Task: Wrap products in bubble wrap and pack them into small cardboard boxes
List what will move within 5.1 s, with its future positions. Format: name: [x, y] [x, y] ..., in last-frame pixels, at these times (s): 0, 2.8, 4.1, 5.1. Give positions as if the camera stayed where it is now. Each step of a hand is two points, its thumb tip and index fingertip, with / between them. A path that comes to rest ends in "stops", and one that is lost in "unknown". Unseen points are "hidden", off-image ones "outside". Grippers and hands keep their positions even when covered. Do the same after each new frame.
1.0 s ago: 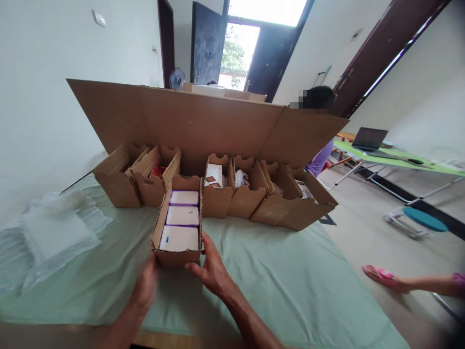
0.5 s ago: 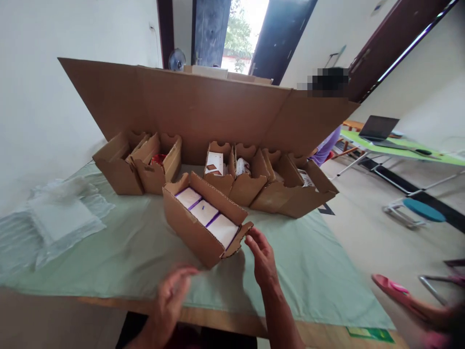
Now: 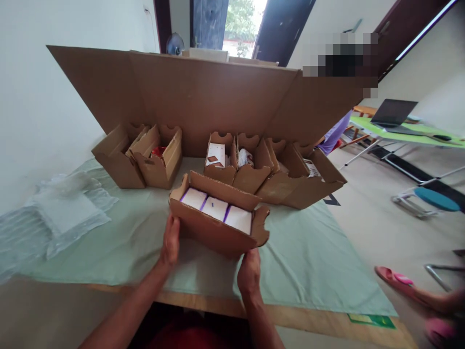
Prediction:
large bubble wrap sheet: [69, 211] [84, 228] [184, 267] [187, 271]
left hand: [176, 216]/[180, 207] [33, 227]/[30, 227] [135, 245]/[140, 235] [178, 230]/[178, 216]
right hand: [250, 242]/[243, 229] [266, 239]/[263, 227] [224, 256]/[221, 256] [247, 245]/[250, 243]

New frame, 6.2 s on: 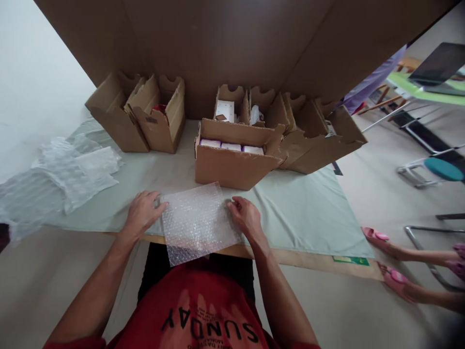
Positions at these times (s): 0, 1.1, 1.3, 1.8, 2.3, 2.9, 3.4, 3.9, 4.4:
large bubble wrap sheet: [199, 223] [208, 217] [209, 217] [208, 215] [209, 216] [209, 219] [201, 225] [202, 226] [203, 228]
left hand: [164, 202]/[161, 196] [181, 191]/[184, 188] [180, 191]/[182, 188] [177, 207]/[179, 198] [181, 197]/[181, 186] [186, 196]/[186, 194] [178, 204]/[177, 203] [178, 208]/[181, 201] [177, 211]/[178, 211]
right hand: [230, 205]/[229, 201] [236, 210]/[234, 213] [238, 210]/[235, 211] [238, 211]/[238, 212] [239, 212]/[238, 212] [245, 210]/[242, 214] [239, 228]/[231, 224] [236, 231]/[227, 230] [231, 229]/[233, 226]

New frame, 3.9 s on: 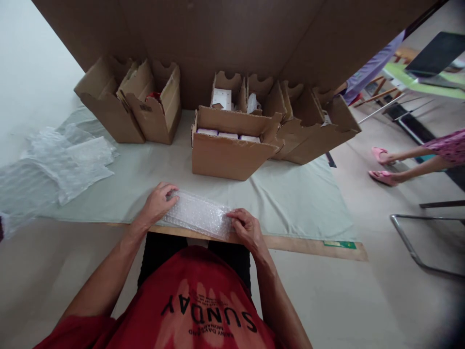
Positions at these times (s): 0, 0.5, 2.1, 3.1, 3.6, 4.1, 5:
cardboard box of white and purple packs: [231, 145] [231, 145] [231, 145] [231, 145] [231, 145] [231, 145] [231, 158]
large bubble wrap sheet: [200, 214] [201, 217] [233, 137] [234, 134] [234, 134] [242, 135] [229, 151]
left hand: [176, 197]/[179, 191] [175, 201]/[176, 200] unknown
right hand: [233, 218]/[225, 217] [228, 216]/[231, 214] [265, 139]/[258, 143] [287, 151]/[284, 149] [249, 169]/[257, 156] [246, 182]/[253, 166] [242, 179]/[249, 169]

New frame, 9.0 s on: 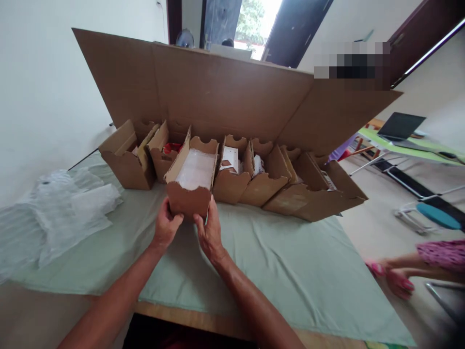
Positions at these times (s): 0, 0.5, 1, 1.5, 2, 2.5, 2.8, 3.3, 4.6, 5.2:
cardboard box of white and purple packs: [194, 177] [202, 168] stops
large bubble wrap sheet: [196, 170] [205, 158] [204, 154] stops
narrow bubble wrap strip: [97, 201] [97, 201] [97, 201] [97, 201] [97, 201] [93, 201] [144, 247] [200, 264] [218, 255] [215, 260]
cardboard box of red items: [169, 151] [169, 151] [169, 151] [169, 157] [167, 162] stops
left hand: [182, 212]/[175, 197] [190, 192]/[187, 179] [170, 175]/[165, 160] [168, 167]/[172, 165] [153, 208]/[157, 196] [82, 196]/[83, 187] [117, 263]/[131, 253] [170, 282]/[185, 267] [181, 244]/[182, 231] [201, 283]/[191, 254]
right hand: [197, 214]/[208, 194] [201, 208]/[207, 192] [204, 217]/[206, 204] [205, 225]/[201, 215] [203, 222]/[200, 216] [203, 221]/[200, 219] [202, 227]/[195, 225] [232, 249]/[226, 229] [265, 261]/[265, 256] [230, 266]/[229, 247]

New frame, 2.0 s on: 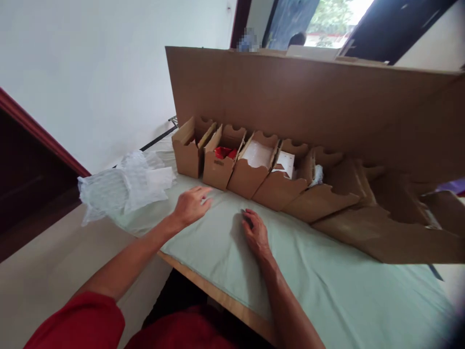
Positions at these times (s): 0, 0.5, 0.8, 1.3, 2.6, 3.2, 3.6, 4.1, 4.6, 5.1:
narrow bubble wrap strip: [158, 179] [160, 178] [196, 223] [236, 255] [250, 256] [249, 259] [255, 251] [253, 246] [250, 253] [249, 255]
left hand: [204, 195]/[208, 186] [156, 173]/[156, 166] [182, 227]/[191, 223] [213, 260]/[226, 253] [220, 234]/[221, 223] [236, 273]/[227, 246] [236, 285]/[238, 272] [237, 263]/[232, 256] [237, 263]/[240, 259] [238, 269]/[244, 264]
right hand: [243, 220]/[240, 215] [243, 220]/[239, 217] [245, 223]/[235, 220] [278, 253]/[271, 233] [308, 282]/[308, 278] [270, 269]/[270, 251] [256, 288]/[248, 281] [250, 286]/[247, 274] [261, 280]/[260, 269] [259, 276]/[254, 266]

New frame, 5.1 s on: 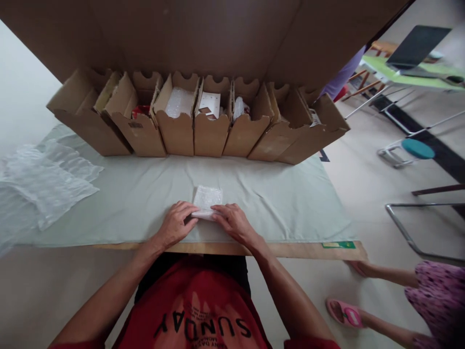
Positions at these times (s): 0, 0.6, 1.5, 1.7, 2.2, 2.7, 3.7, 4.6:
narrow bubble wrap strip: [207, 202] [205, 200] [203, 223] [202, 225] [202, 230] [202, 224] [202, 223] [193, 159]
left hand: [196, 218]/[200, 211] [193, 204]/[191, 198] [201, 218]/[201, 209] [205, 217]/[203, 207] [205, 221]/[203, 202] [205, 221]/[205, 208] [205, 221]/[207, 217] [184, 204]/[187, 199]
right hand: [214, 214]/[210, 208] [215, 208]/[210, 202] [204, 213]/[200, 213] [202, 216]/[200, 218] [203, 216]/[202, 219] [206, 209]/[204, 215] [203, 211]/[203, 212] [193, 148]/[198, 155]

